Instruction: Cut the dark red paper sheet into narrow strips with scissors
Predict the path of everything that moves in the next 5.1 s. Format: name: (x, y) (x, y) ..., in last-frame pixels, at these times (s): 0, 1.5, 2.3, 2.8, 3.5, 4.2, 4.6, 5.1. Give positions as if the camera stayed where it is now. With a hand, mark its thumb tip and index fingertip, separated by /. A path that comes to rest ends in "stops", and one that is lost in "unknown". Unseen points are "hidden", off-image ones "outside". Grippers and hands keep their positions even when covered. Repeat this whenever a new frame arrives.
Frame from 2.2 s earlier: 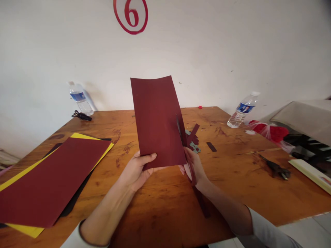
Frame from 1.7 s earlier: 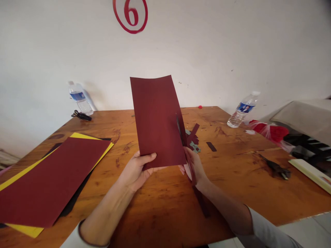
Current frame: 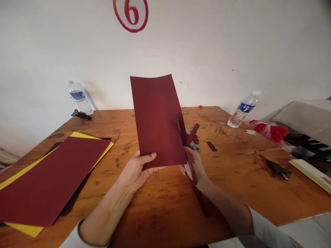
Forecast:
dark red paper sheet: (159, 121) (162, 123) (162, 123) (162, 123) (162, 123) (161, 124) (161, 124) (164, 126)
right hand: (178, 149)/(180, 159) (181, 145)/(180, 156) (181, 145)/(179, 156) (181, 145)/(179, 156) (182, 145)/(180, 157) (181, 145)/(181, 158) (181, 145)/(180, 158) (182, 143)/(176, 152)

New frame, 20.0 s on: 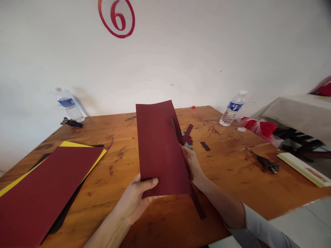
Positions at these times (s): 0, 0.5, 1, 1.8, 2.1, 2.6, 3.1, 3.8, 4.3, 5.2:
dark red paper sheet: (161, 147) (161, 147) (160, 146) (164, 150) (165, 150) (165, 150) (165, 151) (165, 150) (165, 150) (167, 153)
left hand: (161, 180)/(160, 163) (161, 180)/(159, 163) (161, 179)/(159, 163) (163, 183)/(163, 174) (164, 183)/(163, 174) (164, 183)/(163, 173) (164, 183)/(163, 173) (164, 183)/(163, 174) (164, 183)/(163, 173) (167, 187)/(165, 172)
right hand: (172, 147)/(172, 154) (172, 148)/(172, 155) (173, 147)/(172, 155) (172, 147)/(170, 150) (173, 148)/(171, 150) (173, 147)/(170, 150) (174, 145)/(168, 147) (175, 144)/(169, 147) (175, 145)/(169, 149) (174, 148)/(171, 149)

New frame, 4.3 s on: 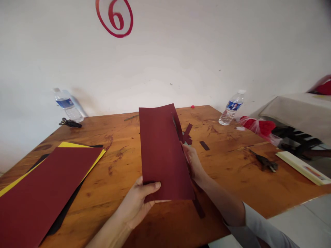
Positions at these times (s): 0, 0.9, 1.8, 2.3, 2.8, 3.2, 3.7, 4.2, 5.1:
dark red paper sheet: (164, 150) (166, 153) (166, 153) (166, 153) (166, 153) (166, 153) (167, 154) (169, 156) (169, 156)
left hand: (163, 183)/(162, 173) (166, 186)/(164, 172) (166, 187)/(165, 174) (166, 187)/(165, 173) (166, 187)/(165, 173) (166, 187)/(164, 173) (166, 188)/(164, 173) (167, 190)/(165, 180) (168, 191)/(166, 182)

